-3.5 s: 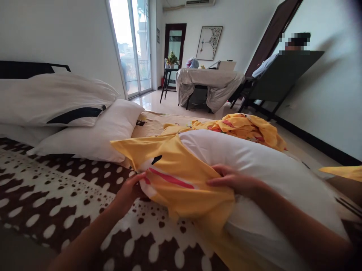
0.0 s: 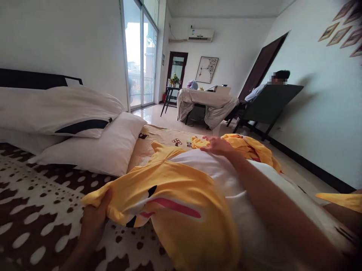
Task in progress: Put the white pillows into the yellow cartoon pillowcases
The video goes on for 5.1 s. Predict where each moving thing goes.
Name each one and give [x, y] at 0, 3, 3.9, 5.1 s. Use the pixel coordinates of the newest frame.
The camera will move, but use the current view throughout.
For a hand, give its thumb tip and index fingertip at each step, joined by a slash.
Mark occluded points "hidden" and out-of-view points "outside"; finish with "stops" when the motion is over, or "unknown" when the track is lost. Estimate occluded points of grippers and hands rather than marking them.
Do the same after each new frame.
yellow cartoon pillowcase: [173, 197] [178, 160] [184, 157] [195, 159]
plain white pillow: [252, 207] [250, 187] [244, 183] [250, 186]
left hand: [113, 190]/[110, 198] [154, 135]/[160, 140] [162, 149]/[166, 153] [178, 165]/[177, 164]
right hand: [201, 150]/[202, 142] [194, 132]/[211, 140] [179, 111]/[183, 118] [191, 108]/[192, 117]

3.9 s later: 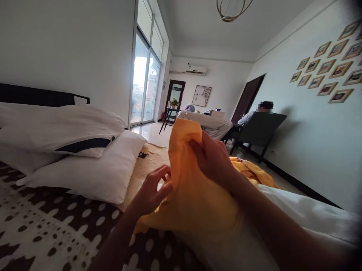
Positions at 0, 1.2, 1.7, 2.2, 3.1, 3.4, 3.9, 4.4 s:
yellow cartoon pillowcase: [195, 188] [206, 190] [200, 190] [194, 191] [188, 194] [187, 196] [188, 199] [196, 191]
plain white pillow: [266, 226] [271, 229] [270, 228] [274, 225] [272, 223] [269, 222] [279, 226] [271, 225]
left hand: [171, 178]/[175, 181] [186, 195]/[185, 194] [177, 186]/[183, 181] [172, 172]/[170, 176] [172, 184]/[171, 186] [169, 180]/[166, 183] [160, 183]/[155, 186] [177, 187]/[165, 192]
right hand: [191, 142]/[194, 147] [201, 139]/[201, 146] [200, 141]/[199, 143] [198, 144]/[198, 149] [192, 154]/[194, 158] [193, 157]/[194, 162] [193, 161]/[193, 166] [199, 147]/[199, 149]

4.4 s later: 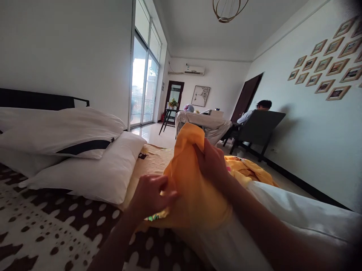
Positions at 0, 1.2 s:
yellow cartoon pillowcase: [192, 188] [172, 170]
plain white pillow: [263, 218] [255, 219]
left hand: [174, 185]/[163, 190] [153, 161]/[156, 166]
right hand: [195, 146]/[195, 148] [178, 155]/[181, 162]

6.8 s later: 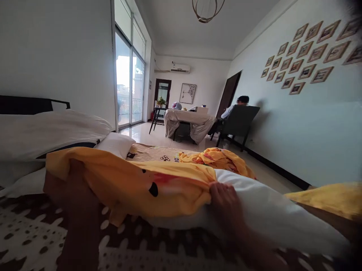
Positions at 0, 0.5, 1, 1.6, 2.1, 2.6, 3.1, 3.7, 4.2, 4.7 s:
yellow cartoon pillowcase: [141, 187] [117, 187] [139, 215] [140, 216] [149, 216] [140, 200] [147, 205] [167, 225] [162, 219] [163, 214]
plain white pillow: [243, 207] [241, 216] [222, 223] [231, 212] [230, 212] [223, 211] [218, 199] [221, 204] [224, 209] [220, 208]

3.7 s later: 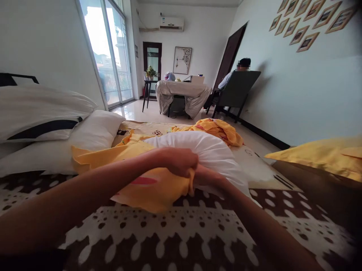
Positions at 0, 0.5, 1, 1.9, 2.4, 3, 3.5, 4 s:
yellow cartoon pillowcase: [150, 184] [145, 180] [148, 177] [151, 179] [132, 185] [127, 178] [127, 187] [121, 179]
plain white pillow: [202, 163] [204, 166] [202, 167] [203, 168] [208, 166] [210, 172] [204, 184] [203, 185]
left hand: [187, 176]/[191, 176] [169, 160]/[166, 157] [153, 136]/[152, 139] [158, 142]/[156, 139] [172, 133]/[174, 132] [180, 142]/[181, 142] [160, 154]/[161, 156] [166, 170]/[162, 168]

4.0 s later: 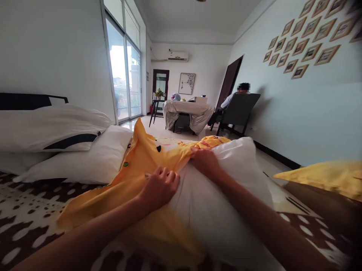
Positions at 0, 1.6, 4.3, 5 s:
yellow cartoon pillowcase: [136, 188] hidden [172, 167] [174, 172]
plain white pillow: [212, 199] hidden [176, 190] [176, 190]

